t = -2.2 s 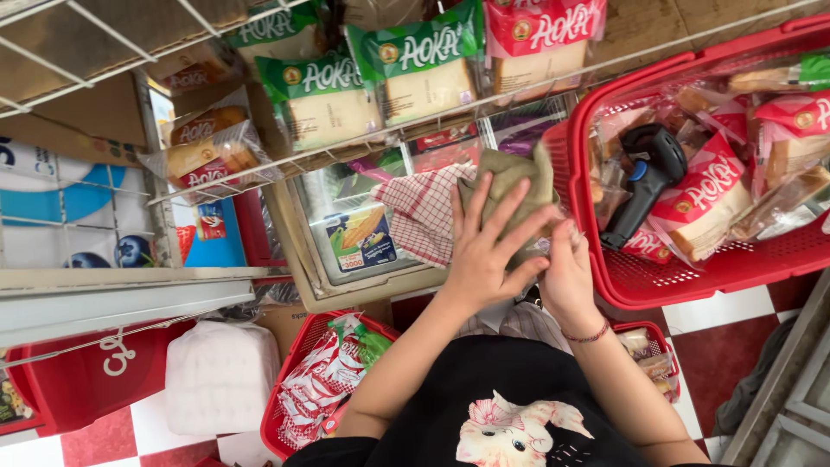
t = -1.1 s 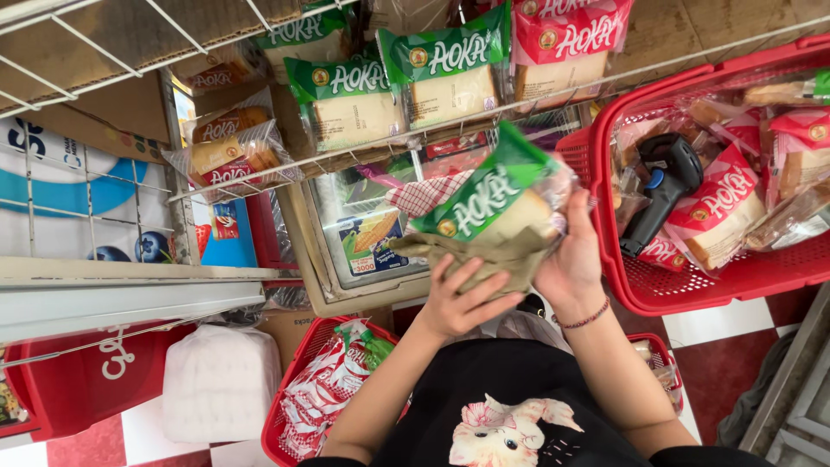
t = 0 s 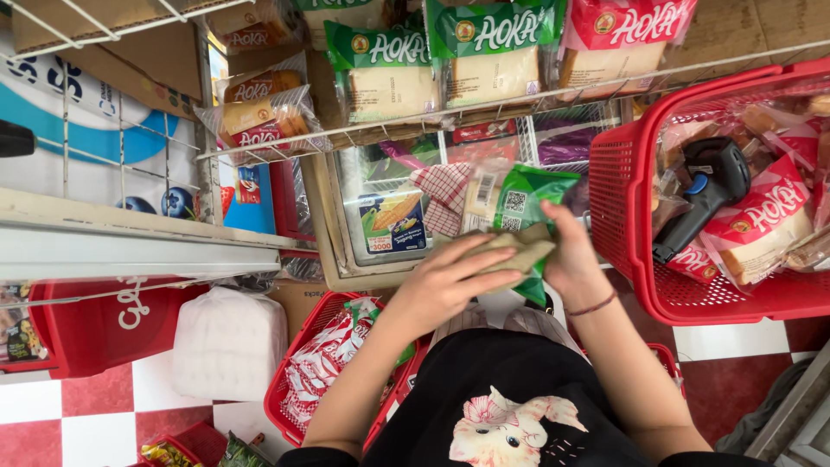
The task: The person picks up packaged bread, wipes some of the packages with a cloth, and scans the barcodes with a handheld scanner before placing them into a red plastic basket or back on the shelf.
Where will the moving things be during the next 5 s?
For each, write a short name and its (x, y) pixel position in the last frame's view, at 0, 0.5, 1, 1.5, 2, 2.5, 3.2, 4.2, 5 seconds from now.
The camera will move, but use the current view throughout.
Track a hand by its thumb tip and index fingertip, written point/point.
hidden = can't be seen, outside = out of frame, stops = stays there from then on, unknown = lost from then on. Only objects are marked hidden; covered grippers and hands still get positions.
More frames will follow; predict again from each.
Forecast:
green Aoka bread pack: (516, 218) (500, 215) (500, 219) (505, 222) (557, 218) (556, 238) (514, 241) (530, 219) (529, 217)
olive green cloth: (516, 250) (496, 207) (490, 217) (484, 222) (392, 187) (379, 202) stops
red and white checkered cloth: (444, 195) (444, 195) (444, 195) (444, 195) (444, 195) (481, 190) (486, 178) (450, 234) (534, 269)
left hand: (477, 281)/(516, 271) (527, 274)/(537, 238) (507, 267)/(531, 246) (505, 266)/(526, 246) (398, 213)/(416, 187) (476, 246)/(490, 193) (519, 233)/(498, 183) (437, 251)/(427, 222) (532, 326)/(559, 309)
right hand: (544, 203)/(527, 194) (511, 227)/(497, 232) (527, 220)/(503, 204) (548, 200)/(508, 192) (622, 201)/(580, 181) (606, 232)/(571, 219) (544, 234)/(520, 224) (606, 209)/(558, 186) (588, 211)/(536, 205)

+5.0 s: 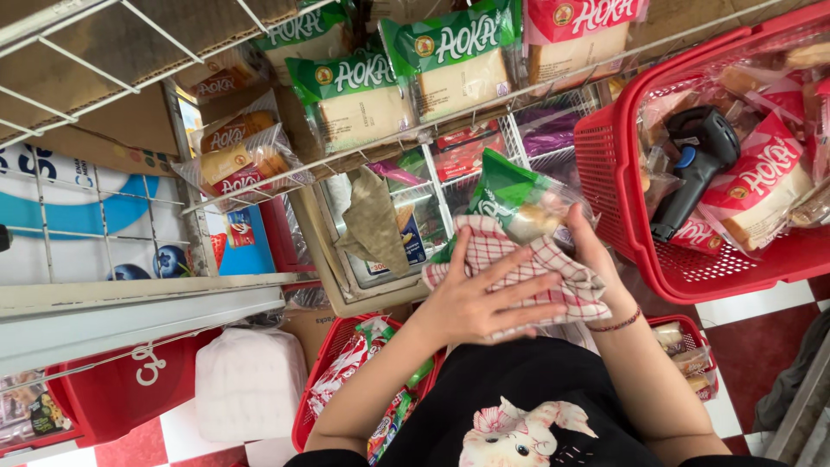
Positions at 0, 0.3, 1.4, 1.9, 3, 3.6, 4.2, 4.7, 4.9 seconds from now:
green Aoka bread pack: (519, 218) (514, 210) (637, 232) outside outside outside outside (774, 173) (631, 173)
red and white checkered cloth: (525, 279) (510, 216) (492, 182) (484, 203) stops
black handheld barcode scanner: (695, 165) (695, 165) (695, 165) (695, 165) (707, 166) (800, 262) (716, 161) (709, 157) (709, 157)
left hand: (536, 331)/(560, 311) (502, 245)/(510, 228) (516, 199)/(499, 177) (747, 280)/(691, 190) (729, 196)/(699, 165) (827, 318)/(798, 305) (727, 200)/(714, 164) (757, 249)/(680, 180) (579, 235)/(527, 173)
right hand: (576, 204)/(523, 204) (556, 214)/(518, 205) (710, 236)/(657, 207) (722, 315)/outside outside outside outside outside/(768, 177) (652, 206)/(700, 124)

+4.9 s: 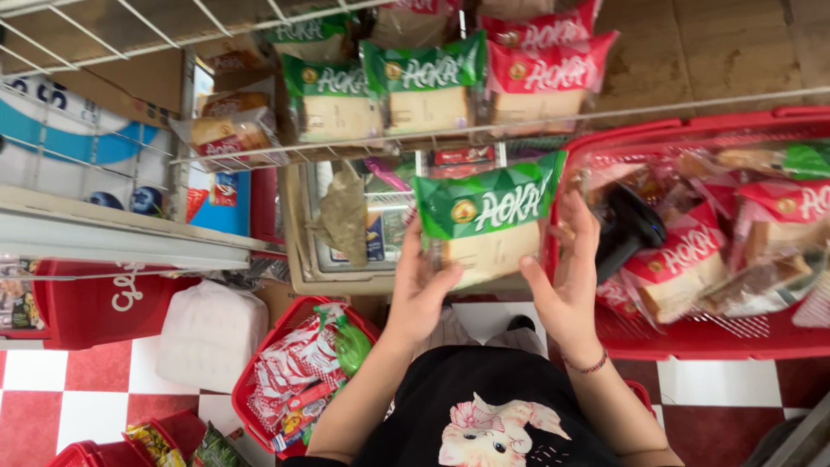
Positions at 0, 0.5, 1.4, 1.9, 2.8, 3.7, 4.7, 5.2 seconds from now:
green Aoka bread pack: (490, 223) (346, 142) (331, 99) (328, 108) (320, 108) (302, 92) stops
left hand: (462, 269)/(435, 206) (320, 191)/(282, 137) (302, 133)/(286, 113) (298, 135)/(282, 127) (295, 128)/(284, 140) (484, 192)/(483, 163) (641, 309)/(655, 241) (651, 288)/(645, 223)
right hand: (525, 257)/(571, 196) (375, 176)/(385, 125) (354, 122)/(367, 85) (355, 132)/(368, 105) (343, 119)/(367, 114) (479, 221)/(502, 184) (693, 314)/(716, 290) (718, 306)/(779, 267)

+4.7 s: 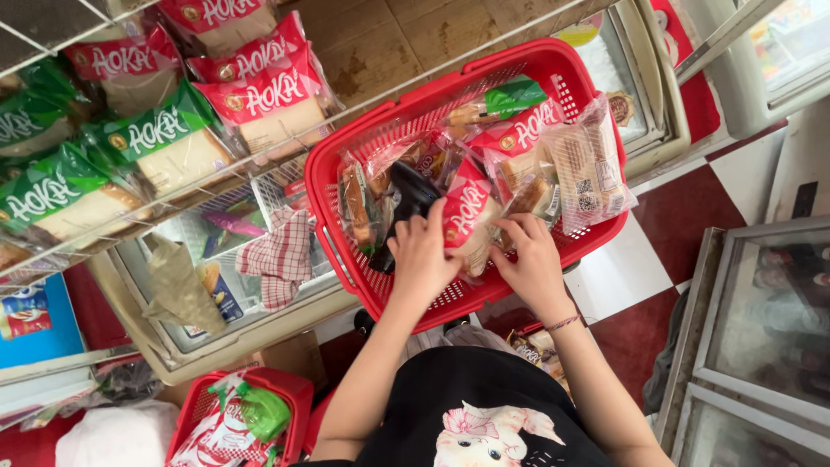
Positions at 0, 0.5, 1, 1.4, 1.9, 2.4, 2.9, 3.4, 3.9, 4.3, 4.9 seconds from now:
olive green cloth: (179, 288) (179, 288) (179, 288) (179, 288) (179, 288) (163, 296) (161, 321) (145, 345) (214, 333) (189, 396) (139, 388)
red Aoka bread pack: (472, 218) (461, 222) (452, 259) (428, 262) (365, 255) (274, 303) (294, 304) (263, 312) (250, 298) (251, 303) (266, 335)
left hand: (461, 262)/(441, 202) (436, 247)/(404, 196) (373, 247)/(390, 230) (336, 259)/(341, 265) (268, 297)/(276, 299) (207, 307)/(166, 285) (193, 361)/(162, 336) (189, 342)/(149, 335) (272, 340)/(241, 324) (224, 396)/(193, 390) (190, 373)/(151, 366)
right hand: (494, 250)/(498, 223) (499, 236)/(521, 186) (496, 217)/(485, 219) (471, 219)/(464, 215) (396, 255)/(384, 228) (277, 289)/(266, 270) (286, 287)/(275, 280) (229, 289)/(217, 306) (242, 261)/(233, 278) (226, 260)/(221, 275) (230, 311)/(222, 330)

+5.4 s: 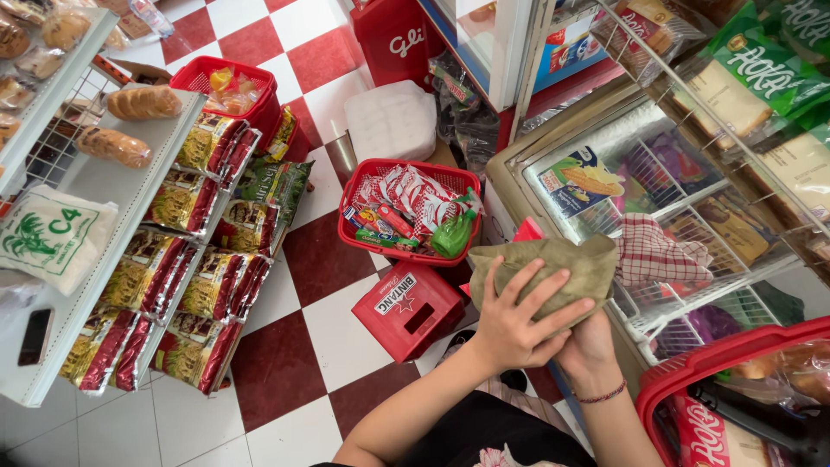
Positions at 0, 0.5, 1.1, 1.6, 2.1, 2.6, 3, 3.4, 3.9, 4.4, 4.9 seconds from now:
olive green cloth: (545, 275) (509, 302) (487, 345) (497, 311) (504, 282) (473, 256) (489, 279) (485, 266) (530, 300) (571, 196) (568, 203)
red and white checkered cloth: (658, 256) (658, 256) (658, 256) (658, 256) (658, 256) (658, 256) (658, 256) (658, 256) (658, 256) (658, 256) (630, 273)
red Aoka bread pack: (538, 266) (574, 268) (518, 284) (529, 294) (520, 302) (510, 310) (519, 311) (519, 311) (583, 279) (675, 400) (654, 452)
left hand: (566, 327)/(589, 304) (497, 335)/(522, 326) (505, 326)/(483, 273) (488, 344)/(523, 338) (526, 333)/(530, 298) (490, 281)/(479, 246) (518, 322)/(525, 291) (509, 305)/(519, 271) (522, 340)/(548, 336) (564, 220)/(598, 209) (606, 297)/(649, 268)
right hand: (582, 280)/(555, 260) (660, 281)/(623, 243) (548, 288)/(546, 263) (555, 271)/(528, 268) (527, 299)/(510, 280) (529, 294)/(501, 272) (532, 286)/(505, 268) (544, 280)/(510, 263) (645, 274)/(608, 250) (759, 444)/(742, 391) outside/(713, 456)

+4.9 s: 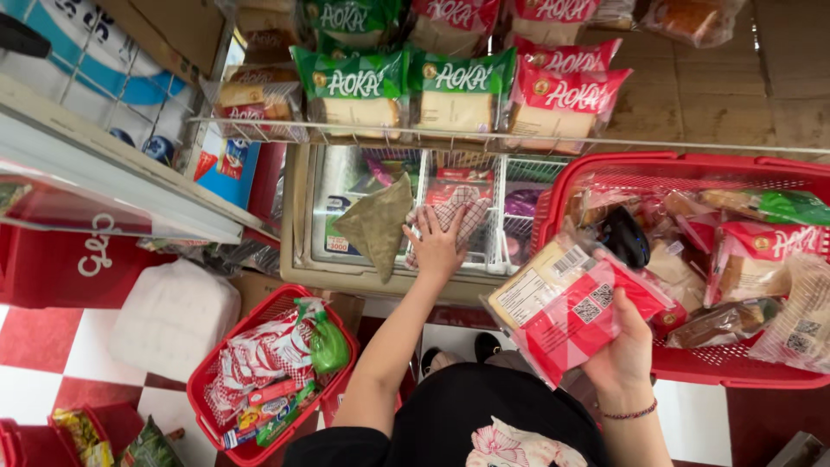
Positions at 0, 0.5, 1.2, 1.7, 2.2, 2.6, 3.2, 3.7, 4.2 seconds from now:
red and white checkered cloth: (449, 221) (552, 260) (470, 307) (441, 283) (507, 349) (533, 297) (492, 339) (451, 219) (514, 239)
red Aoka bread pack: (571, 305) (507, 310) (520, 241) (472, 267) (506, 290) (494, 295) (496, 300) (606, 307) (636, 321)
left hand: (464, 247)/(462, 205) (518, 291)/(505, 228) (480, 323)/(480, 296) (443, 298)/(419, 254) (480, 385)/(505, 379) (513, 344)/(510, 304) (490, 385)/(500, 357) (469, 228)/(461, 202) (596, 338)/(586, 265)
right hand: (622, 288)/(593, 269) (535, 278)/(509, 266) (591, 230)/(559, 192) (503, 256)/(501, 233) (546, 295)/(529, 268) (534, 331)/(518, 299) (545, 310)/(503, 289) (695, 340)/(639, 288) (655, 381)/(638, 311)

